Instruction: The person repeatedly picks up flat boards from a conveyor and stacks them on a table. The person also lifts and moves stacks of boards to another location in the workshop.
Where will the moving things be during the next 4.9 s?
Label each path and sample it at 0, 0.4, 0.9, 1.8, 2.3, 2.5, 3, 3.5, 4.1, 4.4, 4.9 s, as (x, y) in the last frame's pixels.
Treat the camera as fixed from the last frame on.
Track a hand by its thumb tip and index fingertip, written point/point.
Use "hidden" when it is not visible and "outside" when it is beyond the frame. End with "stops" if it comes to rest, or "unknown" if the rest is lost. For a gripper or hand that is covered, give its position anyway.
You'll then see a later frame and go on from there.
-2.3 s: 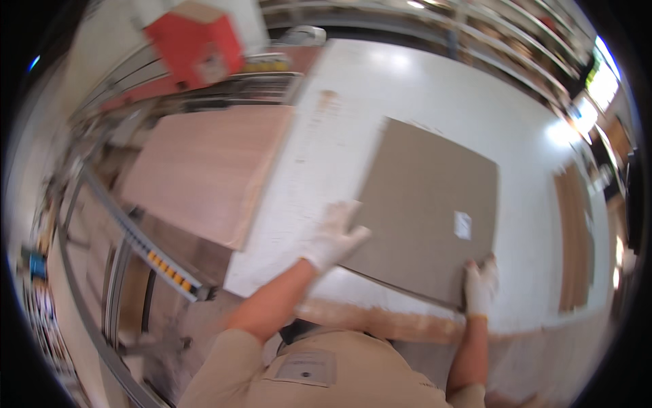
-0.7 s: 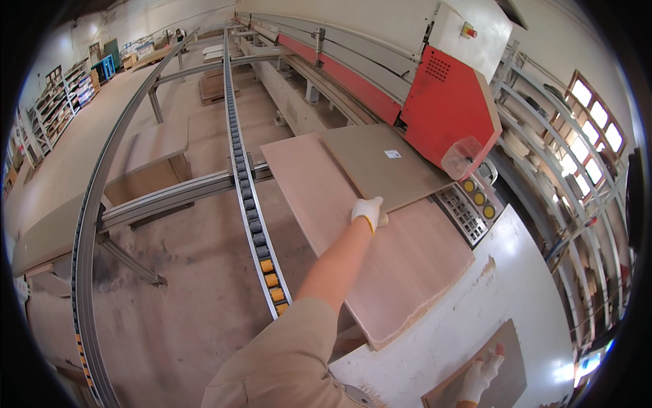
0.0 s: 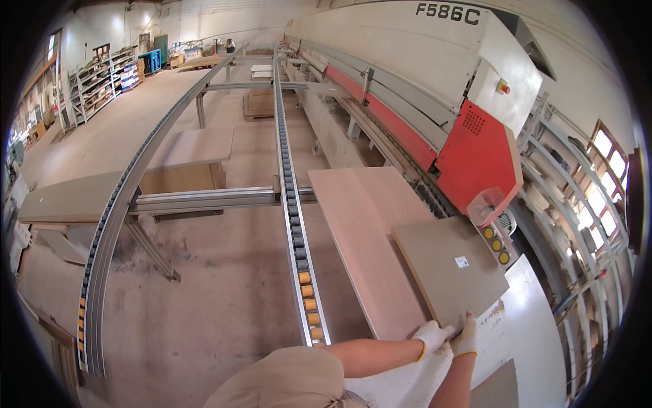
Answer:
grey-brown labelled board: (451, 268) (474, 311) (476, 381) outside outside outside outside outside stops
grey-brown labelled board: (326, 90) (326, 90) (326, 90) (326, 90) (326, 90) (326, 90) (326, 90) (326, 90) (468, 260) (485, 287) (501, 351)
left hand: (452, 328)/(443, 339) (428, 273)/(433, 277) (442, 357)/(432, 361) (455, 401)/(458, 385) outside/(467, 396) outside outside (461, 289)/(462, 269) (434, 328)/(433, 311) (455, 352)/(455, 338) (467, 323)/(453, 324)
right hand: (470, 314)/(465, 313) (487, 352)/(482, 357) outside outside outside unknown

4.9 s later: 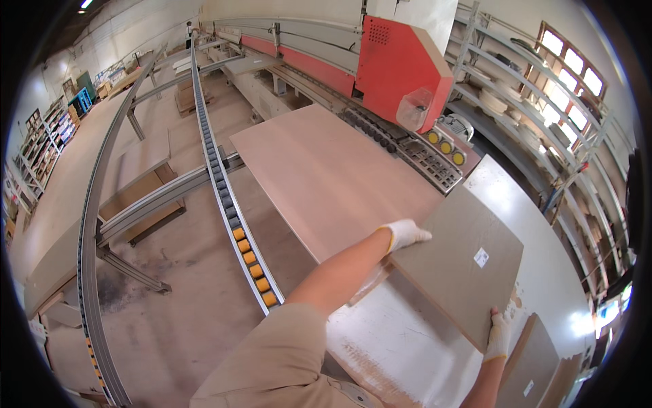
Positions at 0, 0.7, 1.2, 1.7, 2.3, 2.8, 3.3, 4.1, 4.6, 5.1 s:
grey-brown labelled board: (465, 262) (517, 395) (518, 391) (519, 386) (525, 382) (525, 382) (525, 382) (525, 382) (525, 382) hidden
grey-brown labelled board: (251, 63) (251, 63) (251, 63) (251, 63) (251, 63) (251, 63) (377, 164) (478, 281) (516, 390) (505, 396)
left hand: (432, 237)/(421, 242) (486, 379)/(472, 383) (493, 397)/(499, 369) (493, 396)/(497, 369) (399, 239)/(398, 237) (311, 173)/(317, 185) (373, 202)/(371, 206) (338, 227)/(371, 235) (476, 352)/(476, 354) (473, 387)/(477, 376)
right hand: (496, 306)/(493, 308) outside outside outside outside (472, 359)/(488, 341) (439, 282)/(441, 271) (462, 360)/(461, 339) outside outside

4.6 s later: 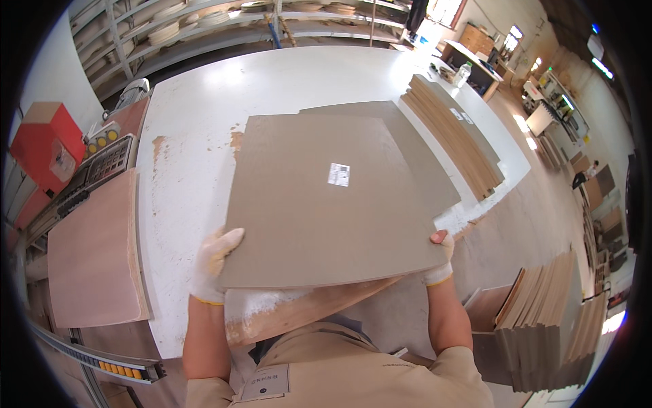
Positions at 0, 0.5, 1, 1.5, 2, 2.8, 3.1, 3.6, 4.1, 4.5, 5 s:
grey-brown labelled board: (328, 196) (384, 178) (376, 158) (382, 166) (400, 162) (342, 159) stops
grey-brown labelled board: hidden hidden (34, 262) (34, 262) (46, 252) (69, 236) (82, 234) (109, 229) (116, 249) (123, 262) (116, 271)
left hand: (236, 229)/(251, 223) (325, 223)/(315, 213) (354, 189)/(320, 176) (354, 203)/(320, 188) (319, 194)/(312, 184) (80, 251)/(72, 252) (120, 259)/(105, 255) (105, 255)/(96, 250) (140, 264)/(140, 256) (163, 258)/(163, 267) (124, 250)/(116, 250)
right hand: (436, 238)/(411, 218) (448, 175)/(449, 172) (435, 152)/(441, 154) (434, 156)/(443, 160) (428, 156)/(433, 163) (327, 195)/(324, 161) (188, 234)/(191, 225) (176, 236)/(180, 231) (270, 229)/(265, 227) (320, 204)/(317, 199) (285, 204)/(290, 192)

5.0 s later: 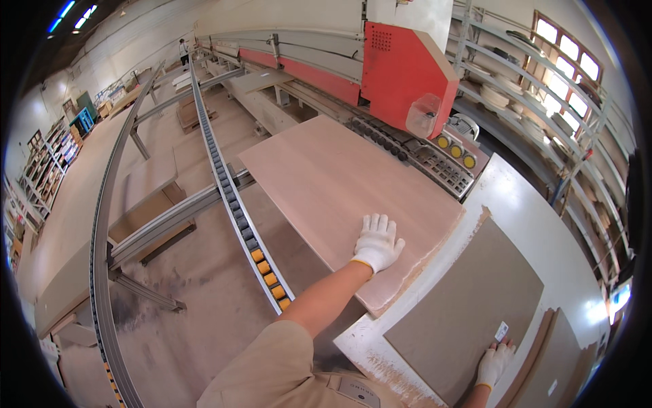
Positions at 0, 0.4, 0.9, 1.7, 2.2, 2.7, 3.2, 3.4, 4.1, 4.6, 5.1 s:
grey-brown labelled board: (260, 80) (260, 80) (260, 80) (260, 80) (260, 80) (361, 149) (389, 188) (411, 214) (562, 378) (555, 393) (563, 389)
left hand: (399, 240)/(388, 227) (400, 241)/(391, 230) (384, 220)/(379, 213) (289, 183)/(302, 182) (303, 161)/(314, 164) (373, 185)/(366, 192) (430, 240)/(426, 243) (435, 260)/(433, 265) (488, 319)/(486, 316) (520, 381)/(515, 366) (530, 370)/(529, 341)
right hand: (493, 350)/(500, 346) (495, 348)/(502, 343) (495, 348)/(501, 344) (494, 350)/(502, 345) (494, 353)/(502, 346) (482, 298)/(492, 283) (444, 242)/(439, 239) (458, 269)/(462, 253) outside unknown

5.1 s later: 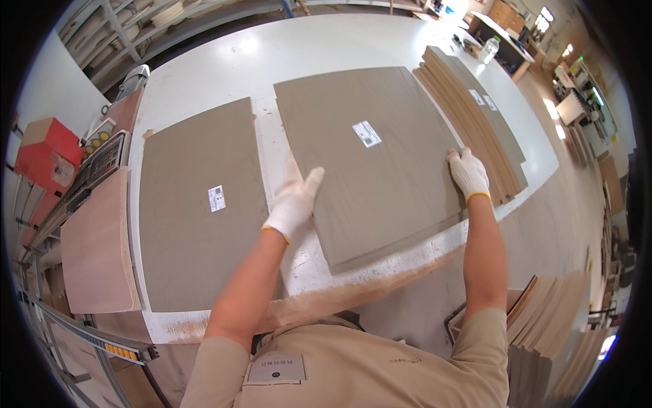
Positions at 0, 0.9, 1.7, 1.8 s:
grey-brown labelled board: (367, 158) (357, 163) (237, 245) (237, 245)
left hand: (320, 171)/(286, 152) (320, 185)/(290, 166) (276, 366)/(281, 357) (248, 357)/(251, 348)
right hand: (452, 150)/(462, 157) (454, 151)/(466, 155) (451, 143)/(464, 126) (445, 141)/(459, 123)

